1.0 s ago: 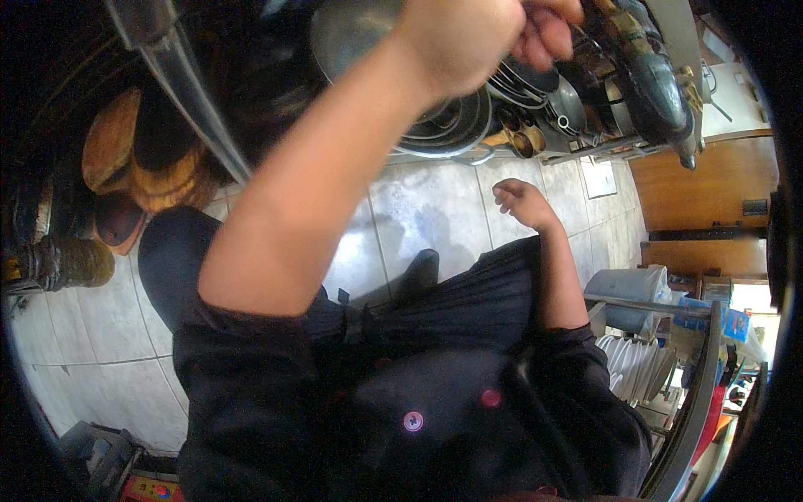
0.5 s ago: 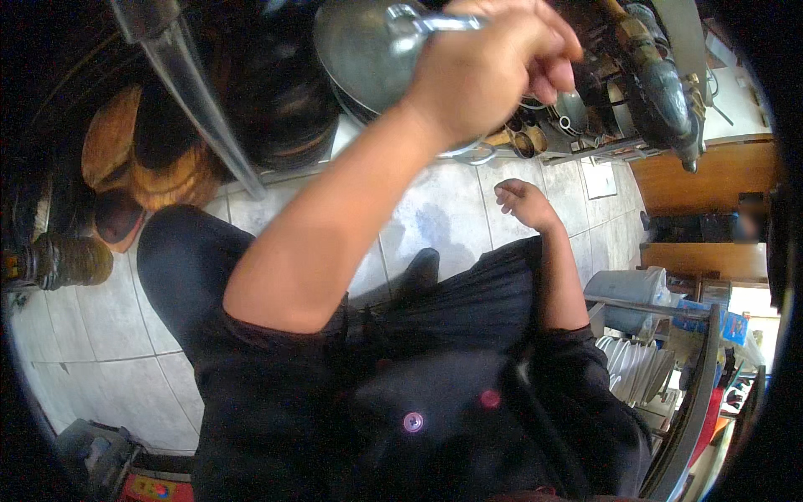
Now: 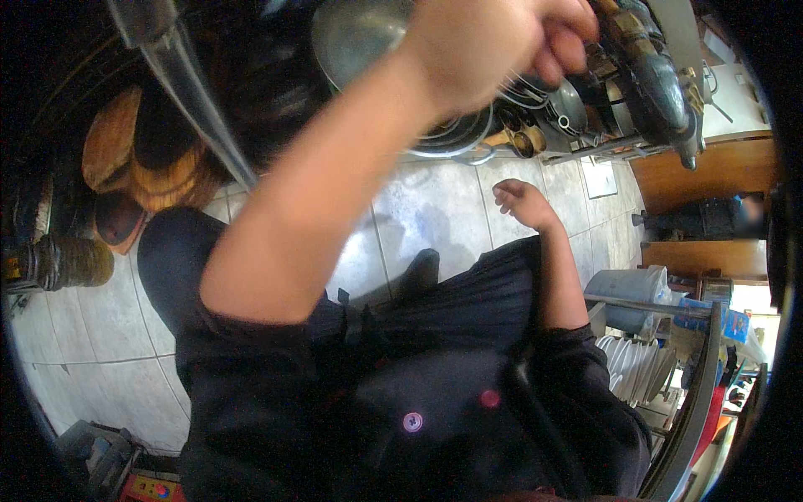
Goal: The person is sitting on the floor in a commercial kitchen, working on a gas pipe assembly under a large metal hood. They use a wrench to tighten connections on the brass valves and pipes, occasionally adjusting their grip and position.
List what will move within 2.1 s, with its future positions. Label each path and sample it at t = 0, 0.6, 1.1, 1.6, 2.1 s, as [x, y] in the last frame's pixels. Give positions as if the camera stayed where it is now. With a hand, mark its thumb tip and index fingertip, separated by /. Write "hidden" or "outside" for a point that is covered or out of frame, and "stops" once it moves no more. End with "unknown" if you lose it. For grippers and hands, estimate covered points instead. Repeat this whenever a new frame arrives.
silver ring-ended wrench: hidden hidden hidden [550, 129] [287, 52]
left hand: [561, 12]/[574, 28] [530, 12]/[559, 34] outside/[559, 4] [604, 84]/[605, 95] outside/[405, 34]
right hand: [499, 193]/[497, 193] [495, 192]/[496, 193] [494, 189]/[494, 191] [489, 193]/[490, 188] [391, 189]/[391, 176]

